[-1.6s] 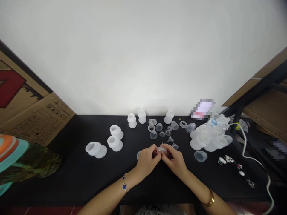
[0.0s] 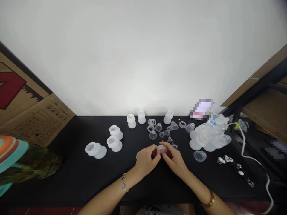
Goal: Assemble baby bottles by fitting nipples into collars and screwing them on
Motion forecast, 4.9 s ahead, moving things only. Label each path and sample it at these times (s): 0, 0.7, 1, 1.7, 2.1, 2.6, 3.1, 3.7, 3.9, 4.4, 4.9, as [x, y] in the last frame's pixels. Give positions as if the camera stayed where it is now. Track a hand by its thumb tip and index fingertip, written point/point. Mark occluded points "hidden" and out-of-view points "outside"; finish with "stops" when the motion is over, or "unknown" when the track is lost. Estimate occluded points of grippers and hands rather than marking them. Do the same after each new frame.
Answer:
left hand: [159, 152]/[159, 154] [159, 153]/[156, 156] [159, 154]/[156, 157] [159, 153]/[156, 157] [159, 151]/[156, 157] [158, 151]/[154, 157] [157, 150]/[156, 154] [158, 150]/[156, 154] stops
right hand: [162, 151]/[159, 144] [161, 153]/[159, 147] [161, 153]/[161, 148] [161, 153]/[162, 149] [162, 151]/[160, 145] [161, 151]/[161, 144] [161, 150]/[161, 151] [161, 151]/[159, 150] [161, 151]/[159, 151] [161, 151]/[161, 154] [161, 151]/[161, 155]

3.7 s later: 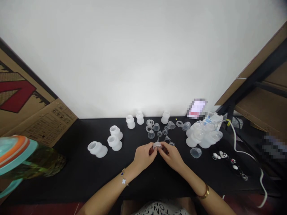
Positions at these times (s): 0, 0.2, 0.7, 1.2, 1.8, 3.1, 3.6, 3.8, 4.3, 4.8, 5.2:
right hand: [159, 148]/[157, 148] [159, 148]/[157, 148] [158, 148]/[159, 151] [158, 149]/[159, 152] [159, 150]/[160, 153] [158, 149]/[158, 150] [158, 149]/[158, 150] [159, 148]/[158, 149] [158, 148]/[161, 153] [158, 149]/[161, 154] [159, 149]/[163, 155]

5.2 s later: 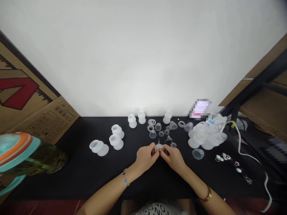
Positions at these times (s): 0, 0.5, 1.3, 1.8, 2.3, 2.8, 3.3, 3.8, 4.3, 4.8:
right hand: [160, 149]/[164, 156] [160, 149]/[165, 156] [160, 150]/[163, 155] [161, 151]/[164, 156] [160, 150]/[165, 157] [160, 150]/[162, 156] [160, 148]/[159, 146] [160, 148]/[160, 148] [160, 149]/[162, 153] [160, 149]/[164, 154]

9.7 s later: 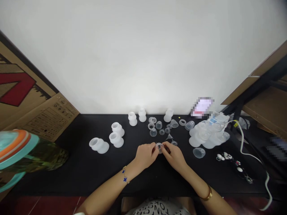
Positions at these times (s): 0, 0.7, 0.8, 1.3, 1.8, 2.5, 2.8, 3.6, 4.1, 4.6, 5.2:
left hand: [157, 147]/[154, 151] [157, 147]/[155, 154] [157, 148]/[155, 154] [159, 145]/[158, 141] [160, 144]/[162, 146] [160, 147]/[162, 146] [159, 149]/[161, 150] [158, 145]/[162, 146] [157, 145]/[162, 143] [157, 145]/[162, 144] [157, 147]/[162, 149]
right hand: [161, 146]/[161, 150] [161, 148]/[164, 154] [161, 148]/[164, 154] [161, 147]/[163, 153] [158, 150]/[160, 153] [158, 150]/[160, 151] [157, 152]/[159, 152] [157, 151]/[159, 151] [159, 149]/[161, 150] [158, 149]/[159, 150] [157, 150]/[158, 150]

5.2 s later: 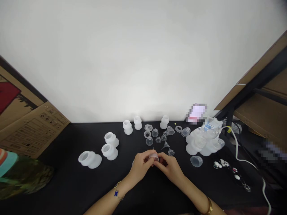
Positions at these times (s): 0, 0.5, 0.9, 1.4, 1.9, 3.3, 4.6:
clear bottle nipple with collar: [154, 158] [154, 158] [154, 157] [154, 156] [154, 156] [155, 152] [157, 155]
left hand: [154, 158]/[158, 159] [155, 160]/[158, 159] [154, 157]/[158, 158] [154, 155]/[158, 156] [153, 157]/[158, 155] [155, 154]/[155, 142] [160, 160]/[158, 148]
right hand: [153, 161]/[155, 161] [153, 162]/[154, 161] [154, 161]/[154, 161] [154, 160]/[155, 161] [155, 159]/[155, 160] [159, 154]/[155, 149] [159, 155]/[159, 151]

